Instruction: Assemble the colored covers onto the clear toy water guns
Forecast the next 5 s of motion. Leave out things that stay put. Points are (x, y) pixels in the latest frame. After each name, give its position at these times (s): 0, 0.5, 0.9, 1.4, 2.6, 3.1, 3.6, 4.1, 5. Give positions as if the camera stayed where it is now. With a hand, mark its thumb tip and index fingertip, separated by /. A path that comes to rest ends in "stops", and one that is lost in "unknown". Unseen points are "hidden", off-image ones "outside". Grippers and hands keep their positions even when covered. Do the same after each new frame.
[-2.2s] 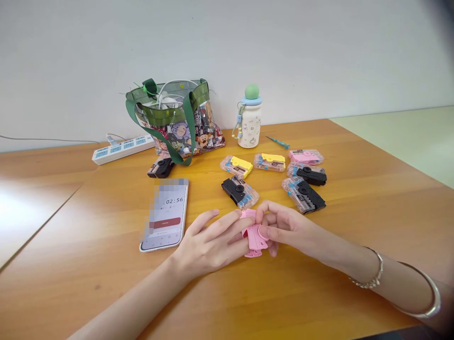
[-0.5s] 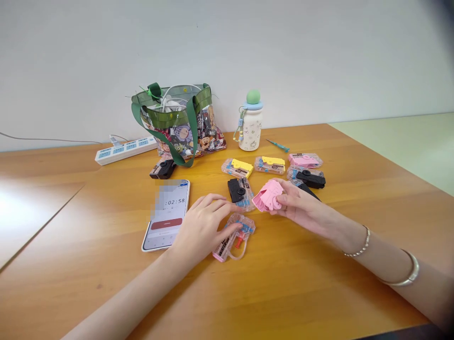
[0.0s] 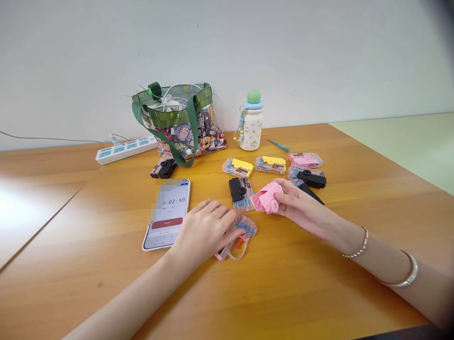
pink plastic gun cover: (267, 198) (265, 197) (269, 187) (260, 199) (260, 234) (264, 231) (265, 236) stops
clear water gun with pink grip end: (238, 237) (245, 237) (243, 229) (235, 212) (240, 223) (239, 222) (240, 225) (242, 229) (242, 230)
left hand: (244, 226)/(230, 220) (241, 233)/(249, 220) (243, 224)/(248, 205) (231, 205)/(227, 192) (246, 220)/(243, 196) (244, 219)/(240, 217) (246, 225)/(239, 223) (248, 229)/(245, 223) (246, 228)/(241, 226)
right hand: (274, 194)/(274, 190) (272, 197)/(271, 185) (277, 189)/(279, 178) (267, 199)/(270, 189) (249, 244)/(247, 233) (256, 238)/(250, 230) (257, 244)/(246, 231) (259, 236)/(244, 221) (257, 238)/(249, 232)

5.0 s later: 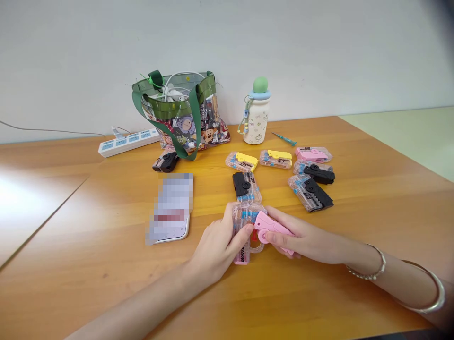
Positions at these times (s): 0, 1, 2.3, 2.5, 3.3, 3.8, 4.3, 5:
pink plastic gun cover: (273, 230) (272, 222) (268, 221) (269, 222) (271, 222) (276, 231) (278, 232) (282, 239)
clear water gun with pink grip end: (245, 226) (246, 225) (244, 227) (245, 228) (245, 228) (259, 252) (262, 260) (267, 272)
left hand: (250, 223)/(245, 222) (251, 221)/(249, 217) (249, 226)/(246, 205) (252, 228)/(247, 209) (252, 226)/(248, 206) (251, 233)/(257, 235) (255, 237)/(256, 251) (256, 245)/(258, 261)
right hand: (263, 234)/(253, 227) (267, 217)/(268, 211) (265, 216)/(266, 224) (265, 217)/(266, 224) (264, 219)/(262, 210) (280, 243)/(277, 258) (282, 248)/(282, 266) (275, 244)/(277, 260)

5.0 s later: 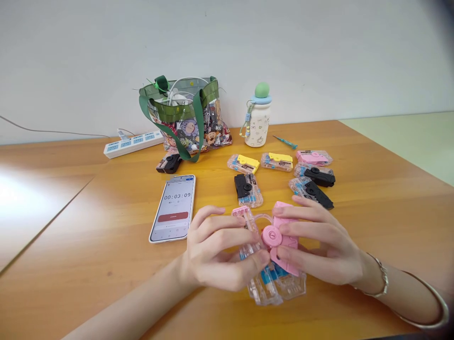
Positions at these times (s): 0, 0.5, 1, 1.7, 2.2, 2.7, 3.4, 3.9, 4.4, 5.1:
pink plastic gun cover: (283, 238) (290, 242) (281, 229) (279, 214) (273, 220) (276, 217) (328, 161) (369, 185) (370, 183) (370, 179)
clear water gun with pink grip end: (268, 269) (262, 265) (265, 252) (251, 217) (251, 215) (251, 220) (310, 156) (356, 182) stops
black plastic gun cover: (320, 177) (320, 177) (320, 177) (320, 177) (320, 177) (320, 177) (320, 177) (320, 177) (301, 188) (260, 215)
clear water gun with black grip end: (304, 172) (304, 172) (304, 172) (304, 172) (304, 172) (304, 172) (304, 172) (304, 172) (284, 182) (244, 204)
left hand: (258, 243)/(260, 259) (248, 246)/(255, 274) (251, 232)/(258, 245) (258, 222)/(258, 205) (260, 227)/(253, 206) (264, 228)/(250, 206) (253, 232)/(258, 231) (247, 237)/(259, 243) (252, 242)/(263, 248) (244, 206)/(244, 203)
right hand: (277, 243)/(278, 258) (283, 244)/(288, 265) (282, 228)/(273, 241) (276, 211)/(273, 189) (270, 216)/(268, 192) (269, 215)/(270, 189) (325, 156)/(317, 152) (365, 175)/(364, 175) unknown

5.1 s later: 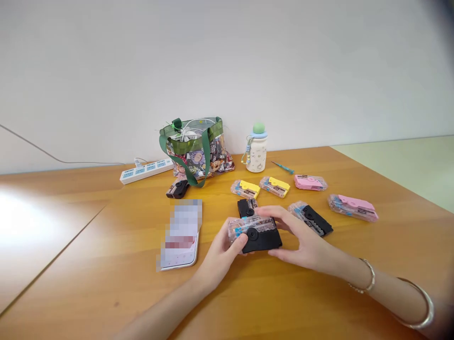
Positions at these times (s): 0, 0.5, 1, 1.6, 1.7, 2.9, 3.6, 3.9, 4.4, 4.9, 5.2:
black plastic gun cover: (262, 240) (271, 242) (268, 236) (272, 239) (271, 242) (278, 243) (287, 227) (292, 214) (273, 249) (259, 232) (255, 230)
clear water gun with black grip end: (248, 229) (256, 243) (244, 219) (245, 247) (247, 248) (251, 254) (244, 243) (258, 266) (251, 273) stops
left hand: (248, 231)/(247, 228) (263, 252)/(262, 244) (247, 230)/(247, 224) (243, 229)/(249, 214) (252, 239)/(252, 218) (256, 251)/(252, 232) (247, 240)/(242, 224) (261, 266)/(266, 246) (263, 259)/(261, 255) (257, 245)/(262, 252) (254, 243)/(253, 256)
right hand: (269, 252)/(258, 217) (272, 238)/(263, 231) (268, 245)/(271, 230) (275, 244)/(266, 232) (274, 249)/(265, 236) (268, 251)/(265, 234) (279, 232)/(278, 219) (283, 220)/(283, 210) (272, 257)/(267, 239) (264, 249)/(265, 242) (262, 246)/(267, 241)

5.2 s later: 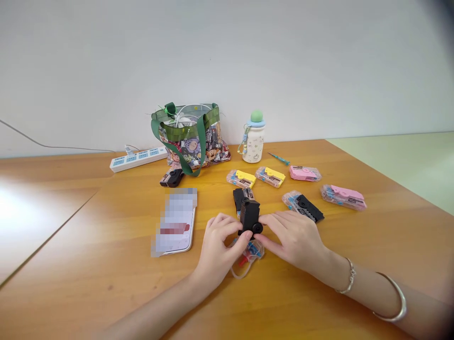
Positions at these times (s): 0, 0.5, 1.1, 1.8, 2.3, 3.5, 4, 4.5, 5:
black plastic gun cover: (250, 216) (241, 218) (237, 215) (233, 207) (243, 212) (243, 231) (239, 232) (236, 229) (233, 225)
small black round cap: (258, 228) hidden hidden hidden (264, 213) hidden hidden hidden hidden
left hand: (249, 230)/(248, 242) (240, 227)/(232, 242) (236, 224)/(226, 241) (228, 217)/(229, 233) (242, 226)/(248, 227) (247, 233)/(246, 241) (242, 232)/(238, 245) (236, 226)/(232, 240) (234, 227)/(231, 240)
right hand: (257, 231)/(261, 227) (253, 227)/(258, 229) (249, 228)/(253, 232) (243, 213)/(244, 220) (264, 217)/(260, 215) (257, 229)/(256, 225) (252, 230)/(256, 230) (241, 226)/(246, 226) (243, 220)/(244, 223)

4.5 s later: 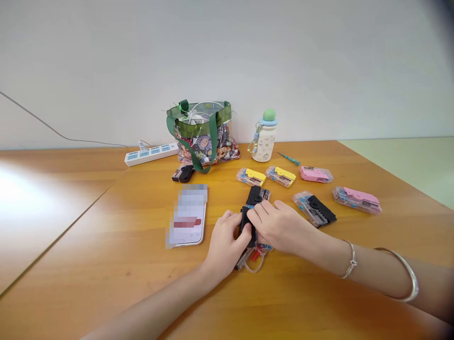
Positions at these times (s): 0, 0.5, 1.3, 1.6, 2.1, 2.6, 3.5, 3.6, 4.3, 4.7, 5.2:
black plastic gun cover: (248, 225) (245, 221) (248, 219) (250, 221) (250, 221) (257, 227) (257, 224) (258, 222) (253, 206) (255, 208) (260, 213)
small black round cap: hidden hidden (274, 210) (274, 210) (277, 211) (266, 224) (266, 227) (266, 228) (253, 218) (254, 220) (261, 225)
small black round cap: hidden hidden (278, 231) (278, 239) (278, 239) (278, 239) (278, 239) (278, 239) (278, 239) (278, 240) (278, 226)
left hand: (248, 222)/(244, 235) (246, 223)/(243, 235) (251, 219)/(254, 221) (253, 220)/(257, 225) (253, 221)/(252, 230) (263, 229)/(261, 235) (260, 230)/(265, 230) (256, 230)/(265, 227) (247, 212)/(251, 218) (248, 213)/(252, 221) (255, 220)/(258, 223)
right hand: (253, 223)/(258, 223) (255, 217)/(255, 220) (277, 232)/(276, 229) (279, 207)/(272, 204) (278, 210)/(279, 211) (266, 223)/(270, 224) (267, 229)/(269, 229) (270, 229)/(269, 228) (273, 225)/(270, 224) (276, 245)/(276, 238) (274, 228)/(281, 227)

